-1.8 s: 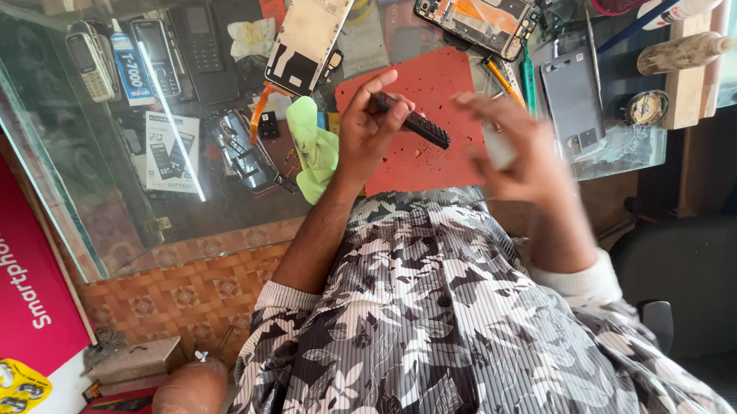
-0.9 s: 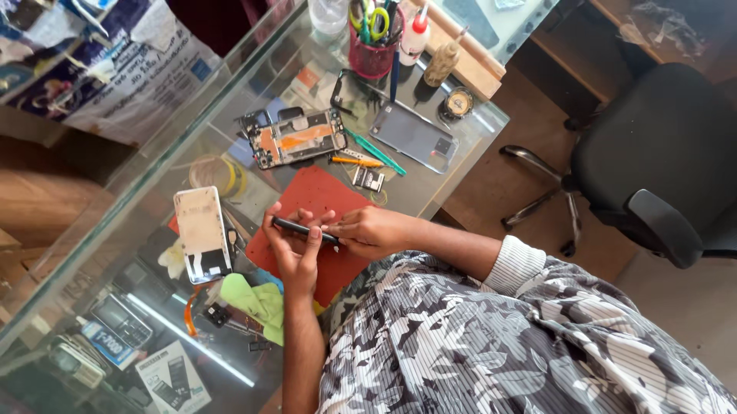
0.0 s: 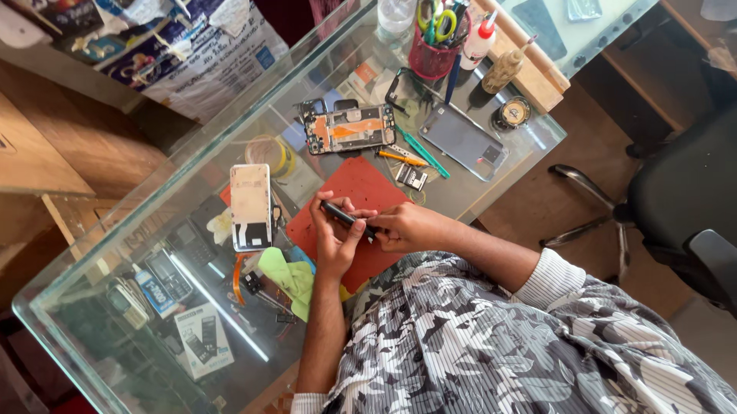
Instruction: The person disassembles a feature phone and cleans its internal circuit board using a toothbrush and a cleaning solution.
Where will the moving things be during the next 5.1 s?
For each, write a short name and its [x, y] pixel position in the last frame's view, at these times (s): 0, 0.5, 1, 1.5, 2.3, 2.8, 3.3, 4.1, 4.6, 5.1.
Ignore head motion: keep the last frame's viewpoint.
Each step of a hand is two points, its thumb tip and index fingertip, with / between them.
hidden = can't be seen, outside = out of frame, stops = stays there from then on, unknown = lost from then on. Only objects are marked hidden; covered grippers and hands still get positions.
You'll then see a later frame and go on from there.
left hand: [362, 221]/[332, 192] [361, 220]/[332, 200] [368, 222]/[340, 195] [366, 221]/[338, 195] [354, 213]/[326, 199] [356, 211]/[330, 197] [357, 212]/[330, 197] [356, 211]/[331, 197] [354, 208]/[327, 196] [351, 207]/[322, 199]
right hand: [382, 239]/[372, 229] [383, 230]/[362, 215] [382, 231]/[373, 225] [380, 231]/[383, 229] [468, 106]/[466, 105] [465, 63]/[472, 51] [453, 74]/[463, 77] [467, 109]/[470, 106] [462, 117]/[456, 112] [392, 194]/[394, 191]

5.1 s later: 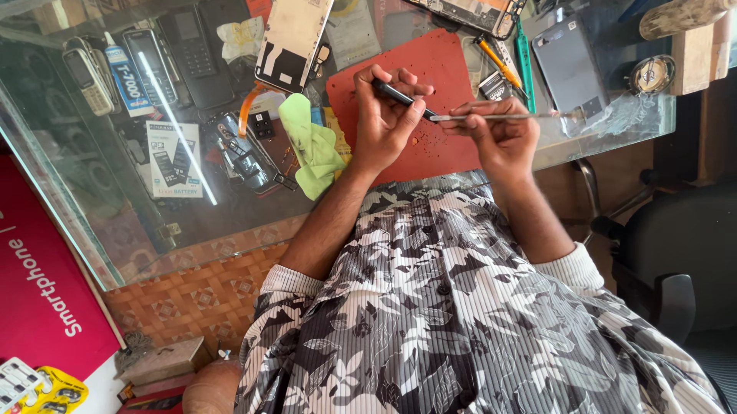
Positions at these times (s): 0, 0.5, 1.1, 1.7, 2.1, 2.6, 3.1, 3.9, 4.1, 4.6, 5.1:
black feature phone body housing: [404, 100] [406, 102] [407, 102] [407, 103] [409, 104] [412, 103] [408, 99] [404, 104] [406, 106] [414, 111] [426, 117]
thin metal pry tool: [504, 116] [504, 129] [510, 139] [511, 144] [487, 143] [515, 126] [486, 161] [494, 143] [472, 137] [516, 139] [495, 195]
left hand: [418, 106]/[393, 78] [420, 105]/[393, 80] [421, 108]/[394, 82] [423, 109]/[395, 85] [425, 109]/[398, 85] [428, 118]/[400, 81] [436, 118]/[401, 84] [435, 123]/[404, 87] [434, 123]/[407, 86] [440, 127]/[406, 75] [441, 129]/[424, 94]
right hand: [474, 114]/[478, 112] [464, 116]/[478, 120] [472, 122]/[487, 127] [471, 124]/[488, 130] [463, 123]/[481, 132] [474, 112]/[487, 117] [442, 130]/[467, 132] [442, 122]/[464, 125] [446, 112]/[466, 119] [472, 126]/[490, 124] [449, 141]/[468, 150]

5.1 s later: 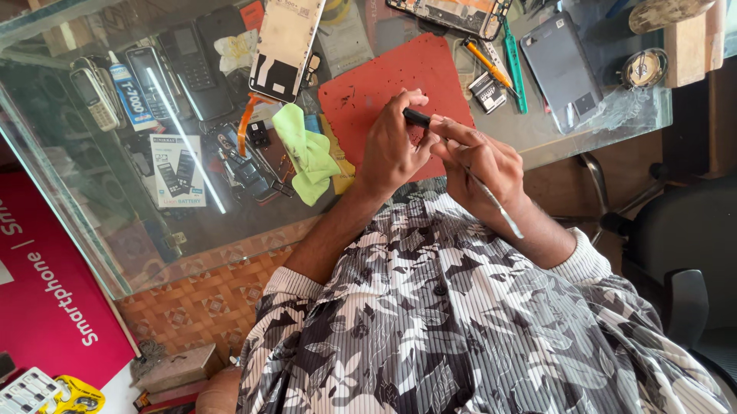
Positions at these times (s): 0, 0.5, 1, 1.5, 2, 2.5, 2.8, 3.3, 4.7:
black feature phone body housing: [418, 118] [433, 130] [442, 132] [430, 104] [405, 106] [395, 109] [385, 111] [401, 113] [422, 113]
black phone front cover with keypad: hidden hidden hidden hidden [408, 98] [440, 85] [431, 82] stops
green circuit board with screen: hidden hidden hidden hidden hidden [395, 109] [385, 109] [399, 112] [412, 119]
white keypad dome sheet: hidden hidden hidden hidden hidden [382, 94] [379, 92] [398, 103] [412, 115]
thin metal pry tool: [486, 193] [515, 123] [519, 134] [551, 128] [516, 110] [536, 92] [553, 108] [494, 125] [537, 102]
left hand: [434, 130]/[415, 96] [438, 132]/[432, 102] [441, 137]/[439, 93] [426, 116]/[389, 63] [407, 105]/[388, 76] [388, 117]/[377, 57] [396, 105]/[385, 76] [424, 116]/[404, 93] [424, 138]/[417, 97]
right hand: [439, 142]/[457, 150] [466, 121]/[475, 123] [459, 121]/[475, 124] [509, 111]/[519, 109] [467, 106]/[480, 111] [509, 81]/[510, 87] [511, 89]/[516, 95] [453, 111]/[464, 114] [497, 88]/[506, 90]

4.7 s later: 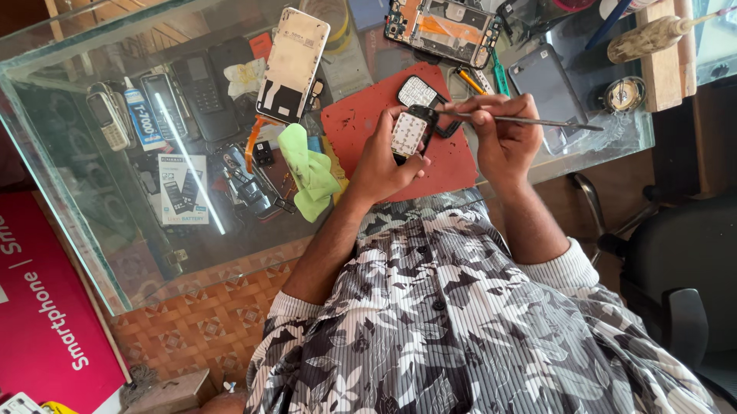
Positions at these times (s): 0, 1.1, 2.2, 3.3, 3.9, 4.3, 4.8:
black feature phone body housing: [417, 132] [374, 77] [368, 73] stops
green circuit board with screen: [408, 138] [316, 153] [399, 177] [421, 136] [411, 131] [392, 126] [396, 133]
white keypad dome sheet: [408, 133] hidden hidden [425, 125] [411, 123] [438, 177] [511, 147]
thin metal pry tool: [524, 121] [401, 64] [433, 105] [471, 100] [405, 135] [474, 131] [539, 127]
left hand: [419, 155]/[411, 117] [300, 150]/[341, 121] [379, 178]/[453, 185] [410, 142]/[428, 113] [393, 129]/[410, 128] [376, 120]/[399, 117] [386, 131]/[404, 121]
right hand: [486, 108]/[495, 110] [379, 65]/[394, 63] [436, 142]/[432, 139] [444, 118]/[456, 112] [427, 134]/[434, 127] [448, 167]/[454, 160] [534, 145]/[532, 153]

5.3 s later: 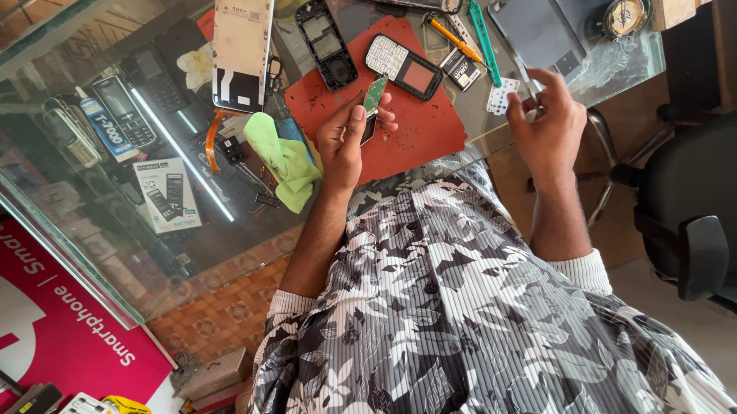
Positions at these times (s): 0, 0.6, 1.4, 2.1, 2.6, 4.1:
black feature phone body housing: [326, 45] [326, 45] [326, 45] [328, 37] [407, 82] [504, 105]
black phone front cover with keypad: [404, 67] [404, 67] [404, 67] [337, 29] [409, 77] [505, 101]
green circuit board with screen: [372, 108] [368, 107] [364, 109] [308, 114] [317, 114] [357, 95]
white keypad dome sheet: [502, 97] [489, 105] hidden hidden hidden hidden
thin metal pry tool: [524, 71] [475, 78] [498, 93] [342, 16] [399, 71] outside
small black and white phone battery: [461, 69] [464, 67] [502, 107] [504, 93] hidden hidden
left hand: [358, 108]/[377, 91] [355, 112]/[371, 92] [351, 113]/[366, 93] [301, 126]/[308, 101] [312, 127]/[317, 102] [345, 119]/[352, 83]
right hand: [514, 97]/[530, 80] [464, 95]/[481, 69] [475, 109]/[492, 77] [336, 56]/[364, 21] [416, 110]/[430, 62] [582, 38]/[563, 26]

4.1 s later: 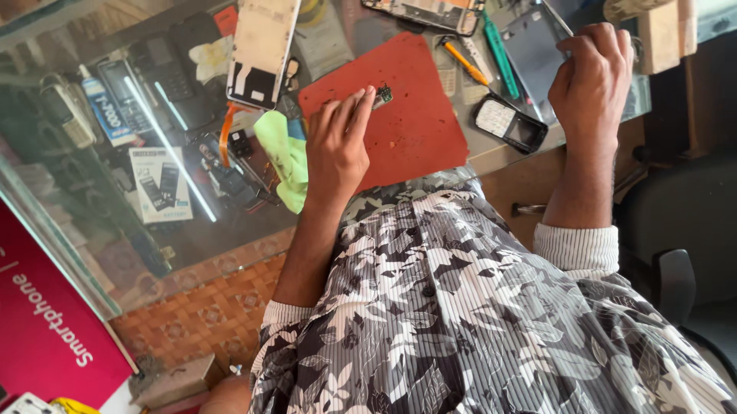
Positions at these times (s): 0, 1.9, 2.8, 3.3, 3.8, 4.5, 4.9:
green toothbrush: hidden hidden [447, 110] [460, 112] [446, 116] [557, 22] [547, 5]
left hand: [357, 123]/[368, 89] [381, 125]/[383, 100] [382, 115]/[383, 96] [383, 115]/[383, 96] [384, 116]/[384, 96] [383, 117]/[376, 88] [386, 117]/[379, 89]

